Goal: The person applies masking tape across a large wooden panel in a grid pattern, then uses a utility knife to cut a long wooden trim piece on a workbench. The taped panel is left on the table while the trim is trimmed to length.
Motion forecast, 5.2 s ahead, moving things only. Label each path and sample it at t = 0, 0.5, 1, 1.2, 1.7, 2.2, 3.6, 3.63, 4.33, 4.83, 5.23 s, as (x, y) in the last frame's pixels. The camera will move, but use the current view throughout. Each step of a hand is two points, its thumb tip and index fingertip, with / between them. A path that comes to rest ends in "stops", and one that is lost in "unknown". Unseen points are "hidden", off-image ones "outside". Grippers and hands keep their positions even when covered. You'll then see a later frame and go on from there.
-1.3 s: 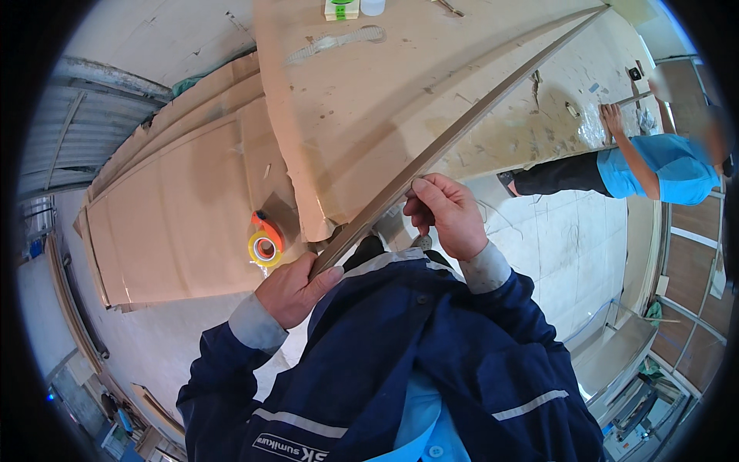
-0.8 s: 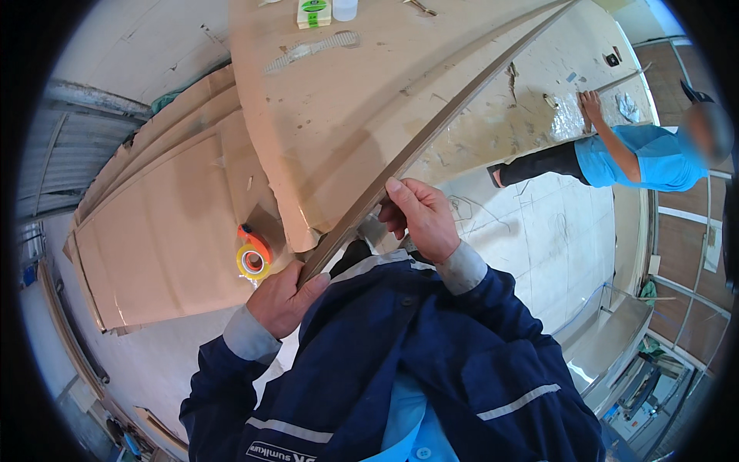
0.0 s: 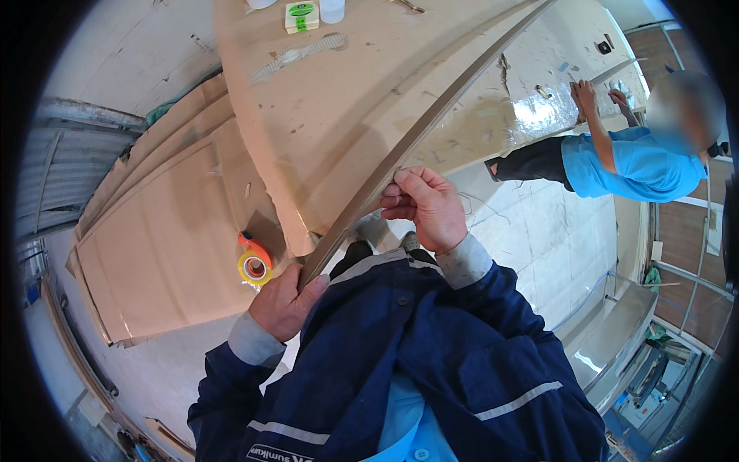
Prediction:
long brown wooden trim strip: (425, 124) (426, 127) (430, 127) (428, 130) (415, 148) (410, 118) (438, 142) (438, 142) (442, 145) (441, 153) (416, 144)
left hand: (324, 277)/(305, 283) (337, 260)/(311, 260) (345, 254)/(312, 243) (336, 248)/(327, 229) (298, 291)/(317, 259) (314, 269)/(324, 218) (329, 276)/(326, 218) (329, 276)/(326, 218) (337, 271)/(336, 220) (339, 273)/(347, 227) (340, 266)/(353, 239)
right hand: (403, 172)/(395, 179) (368, 219)/(363, 226) (384, 204)/(368, 212) (392, 194)/(380, 203) (429, 167)/(414, 170) (395, 156)/(377, 169) (395, 212)/(370, 220) (395, 213)/(369, 221) (397, 216)/(379, 223) (412, 229)/(400, 233) (449, 300)/(449, 303)

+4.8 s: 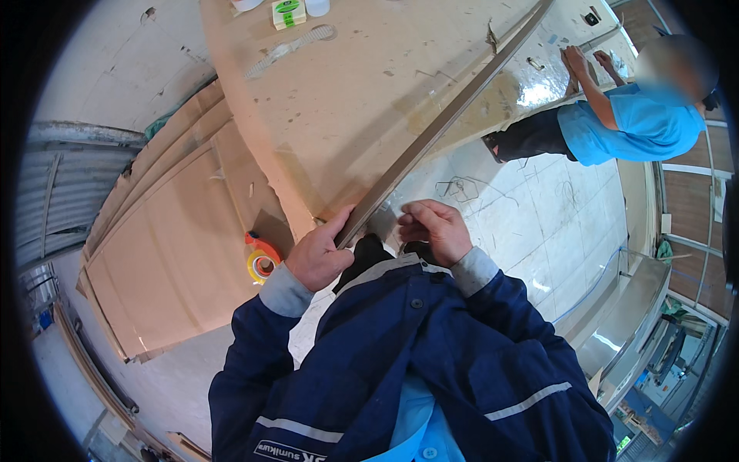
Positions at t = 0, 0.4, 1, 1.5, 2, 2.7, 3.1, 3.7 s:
long brown wooden trim strip: (439, 126) (413, 121) (413, 121) (409, 116) (429, 97) (441, 89) (433, 97) (427, 111)
green utility knife: hidden hidden hidden (519, 317) (489, 251) (500, 79) (497, 69) (478, 88)
left hand: (347, 256)/(351, 210) (348, 251)/(360, 223) (338, 245)/(350, 216) (335, 241)/(344, 214) (335, 244)/(340, 236) (340, 244)/(327, 245) (332, 254)/(324, 258) (334, 251)/(326, 254)
right hand: (418, 206)/(407, 212) (463, 283)/(464, 286) (463, 314)/(466, 306) (536, 303)/(530, 297) (496, 265)/(487, 244) (506, 86)/(498, 86) (507, 76)/(499, 67) (491, 103)/(483, 90)

